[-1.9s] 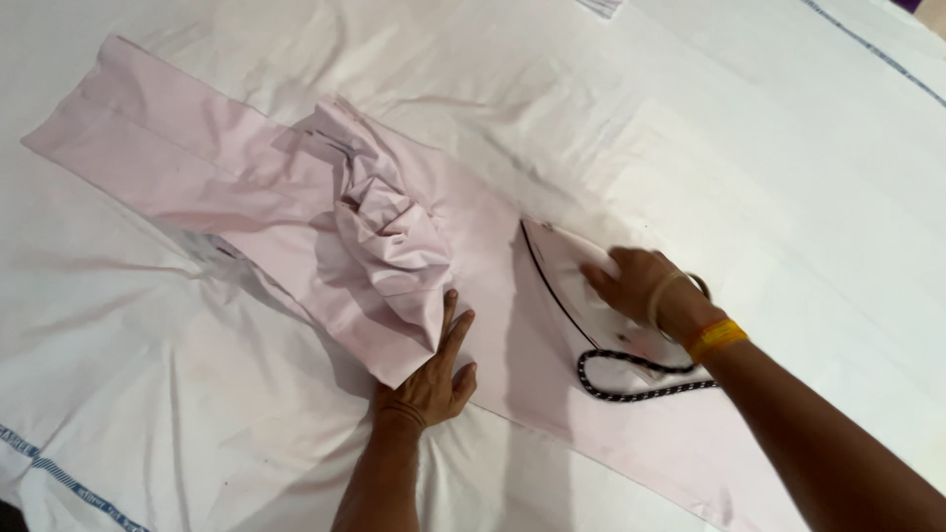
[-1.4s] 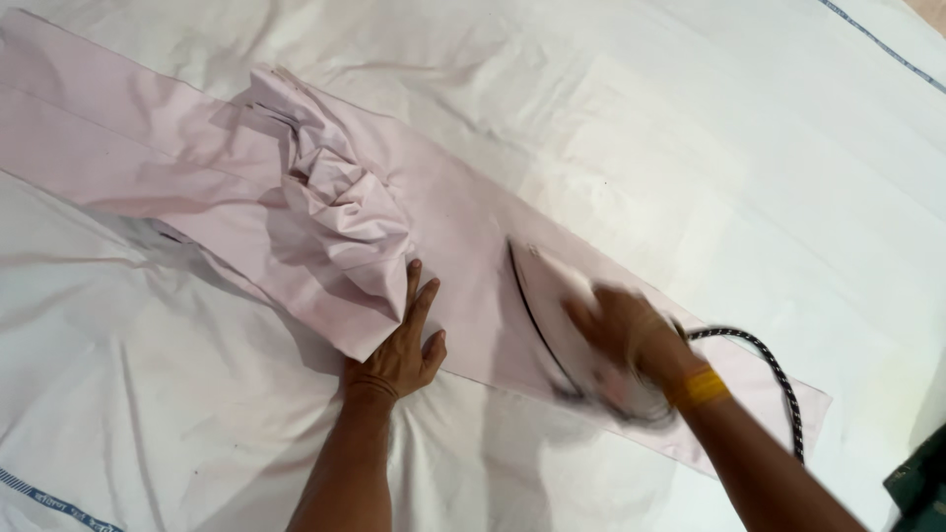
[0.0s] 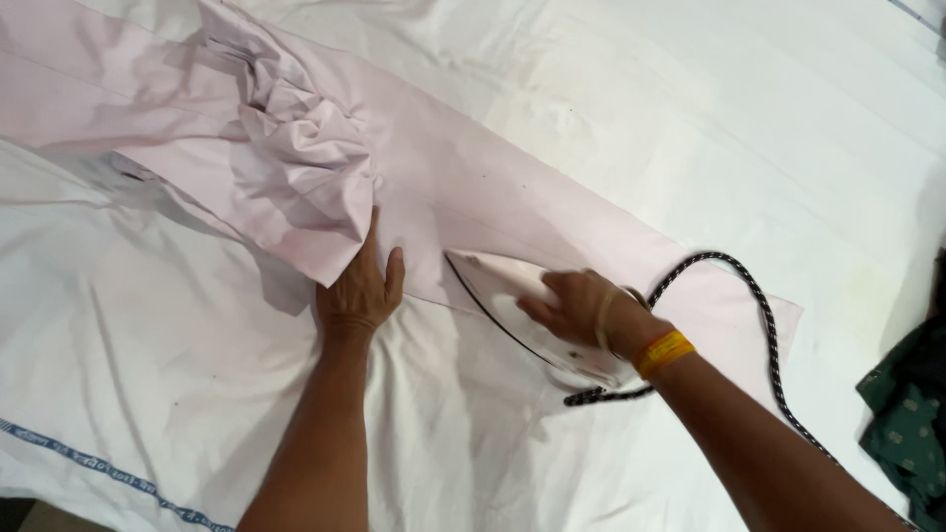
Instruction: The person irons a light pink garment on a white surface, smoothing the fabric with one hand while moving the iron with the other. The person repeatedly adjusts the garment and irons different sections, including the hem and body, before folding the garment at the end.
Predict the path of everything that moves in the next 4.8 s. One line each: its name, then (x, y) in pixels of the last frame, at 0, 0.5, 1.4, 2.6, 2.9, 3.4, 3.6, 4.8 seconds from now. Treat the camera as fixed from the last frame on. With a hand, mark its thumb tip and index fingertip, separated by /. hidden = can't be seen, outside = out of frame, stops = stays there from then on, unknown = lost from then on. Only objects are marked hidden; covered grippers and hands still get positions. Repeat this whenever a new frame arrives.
pink corded clothes iron: (541, 316) (492, 295) (554, 338) (616, 330) (636, 266) (646, 269) (643, 268) (672, 351)
left hand: (392, 254)/(368, 214) (375, 261)/(354, 241) (375, 253)/(360, 245) (532, 321)/(523, 271) (528, 319)/(524, 268) (526, 314)/(522, 264) (525, 312)/(522, 262) (520, 302)/(516, 255)
right hand: (518, 303)/(556, 312) (475, 286)/(515, 286) (534, 339)/(570, 344) (626, 285)/(628, 317) (647, 216)/(639, 265) (662, 219)/(651, 262) (655, 226)/(645, 274) (691, 302)/(689, 338)

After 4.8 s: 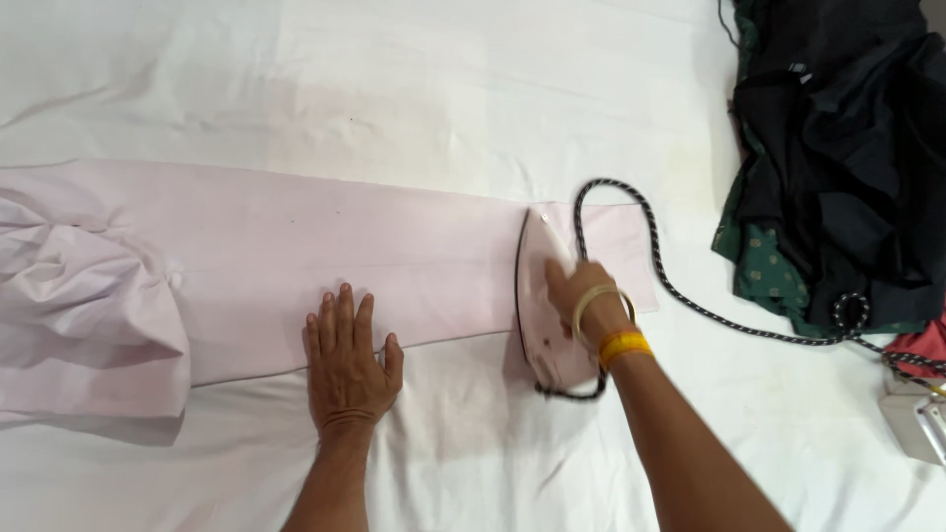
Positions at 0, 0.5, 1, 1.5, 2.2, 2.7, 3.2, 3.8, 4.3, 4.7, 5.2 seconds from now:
pink corded clothes iron: (556, 307) (586, 283) (617, 274) (651, 269) (634, 341) (642, 346) (656, 338) (639, 343) (518, 239) (533, 259) (549, 265)
right hand: (549, 256)/(567, 287) (584, 240)/(597, 276) (619, 232)/(631, 272) (656, 229)/(665, 282) (647, 291)/(661, 333) (652, 296)/(660, 341) (670, 286)/(672, 347) (656, 295)/(666, 340) (503, 190)/(529, 227) (517, 210)/(543, 248) (527, 221)/(556, 260)

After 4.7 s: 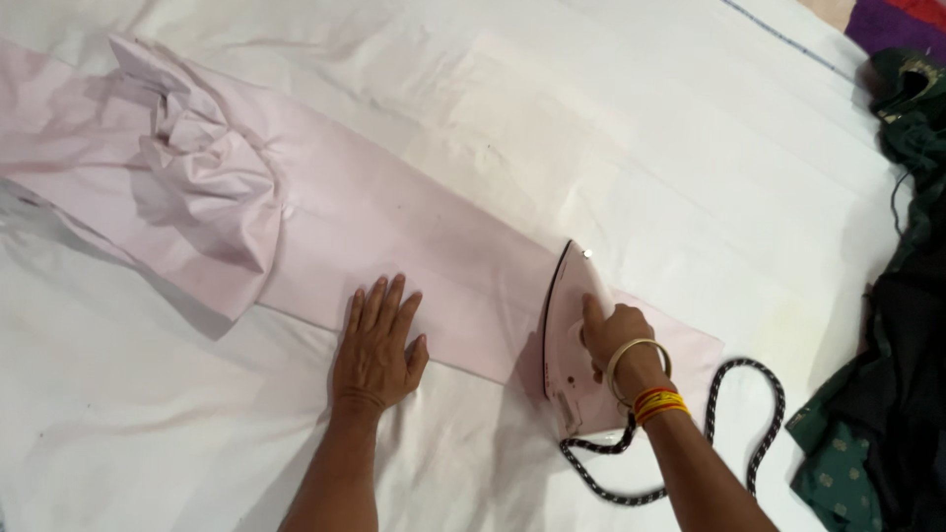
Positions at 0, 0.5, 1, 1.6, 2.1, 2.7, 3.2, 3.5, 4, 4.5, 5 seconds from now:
pink corded clothes iron: (582, 341) (595, 353) (615, 373) (642, 393) (655, 401) (668, 384) (676, 408) (687, 376) (707, 378) (703, 392) (713, 402)
right hand: (587, 289)/(595, 335) (591, 303)/(603, 352) (611, 321)/(624, 358) (644, 340)/(656, 382) (662, 350)/(685, 384) (673, 330)/(683, 386) (679, 359)/(703, 389) (691, 339)/(706, 388) (719, 338)/(726, 390) (722, 349)/(723, 409) (722, 355)/(730, 405)

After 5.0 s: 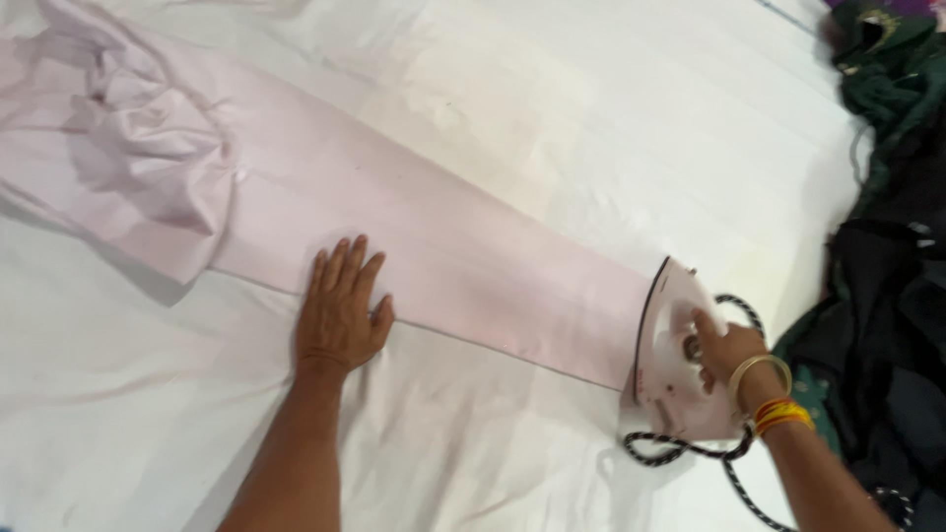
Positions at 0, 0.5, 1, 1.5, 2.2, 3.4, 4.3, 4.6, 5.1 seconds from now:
pink corded clothes iron: (684, 355) (491, 329) (541, 346) (524, 369) (379, 301) (559, 365) (531, 351) (579, 377) (422, 312)
left hand: (383, 294)/(374, 249) (365, 294)/(368, 249) (368, 303)/(364, 260) (284, 328)/(260, 284) (263, 327)/(238, 282) (284, 314)/(269, 271) (269, 310)/(251, 267) (269, 309)/(251, 265) (262, 313)/(242, 267)
right hand: (694, 308)/(700, 357) (486, 330)/(526, 333) (528, 347)/(559, 347) (530, 367)/(511, 343) (362, 291)/(408, 293) (539, 351)/(567, 356) (510, 342)/(534, 340) (558, 360)/(579, 370) (404, 301)/(443, 309)

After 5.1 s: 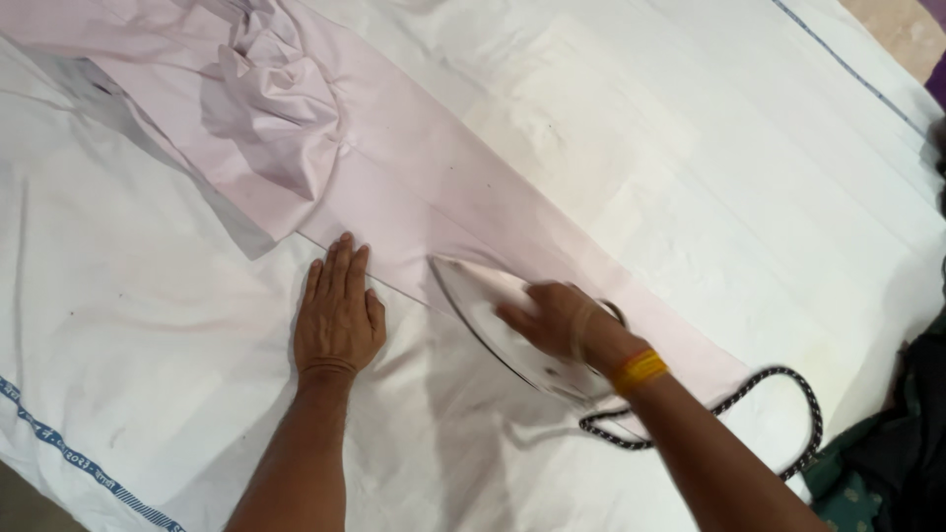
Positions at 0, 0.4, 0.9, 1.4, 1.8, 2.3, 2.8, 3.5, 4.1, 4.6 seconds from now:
pink corded clothes iron: (517, 325) (571, 349) (539, 284) (577, 243) (584, 314) (547, 211) (552, 232) (547, 220) (540, 223) (539, 277)
right hand: (505, 311)/(535, 327) (553, 314)/(570, 340) (538, 270)/(540, 264) (567, 201)/(589, 238) (571, 276)/(595, 313) (546, 189)/(543, 179) (538, 193)/(559, 231) (537, 181)/(552, 222) (531, 175)/(546, 230) (532, 221)/(546, 278)

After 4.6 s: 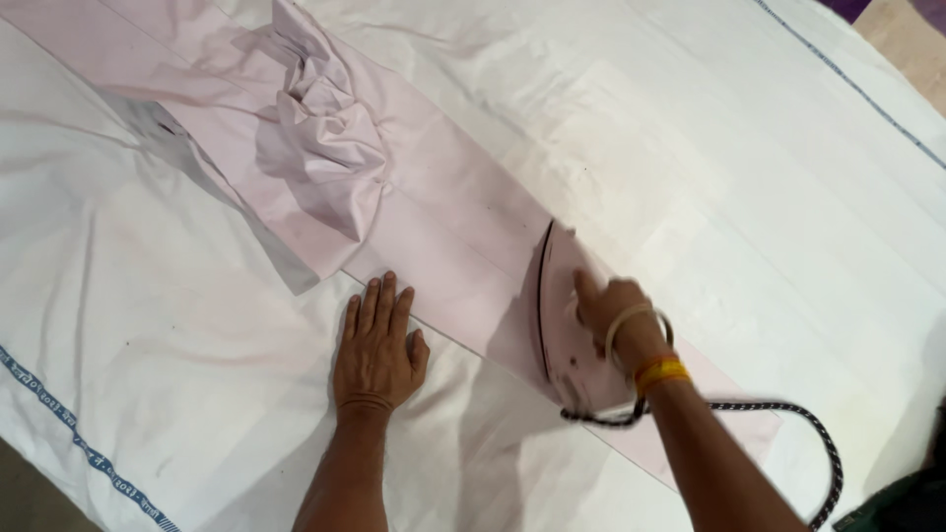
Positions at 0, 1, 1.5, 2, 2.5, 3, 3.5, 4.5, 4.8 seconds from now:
pink corded clothes iron: (582, 322) (580, 302) (556, 244) (563, 269) (572, 311) (583, 322) (592, 279) (628, 381) (642, 341)
right hand: (575, 267)/(589, 324) (564, 253)/(591, 308) (554, 225)/(555, 222) (553, 220)/(569, 273) (563, 256)/(580, 308) (576, 270)/(592, 320) (592, 235)/(600, 287) (632, 329)/(640, 375) (642, 299)/(647, 339)

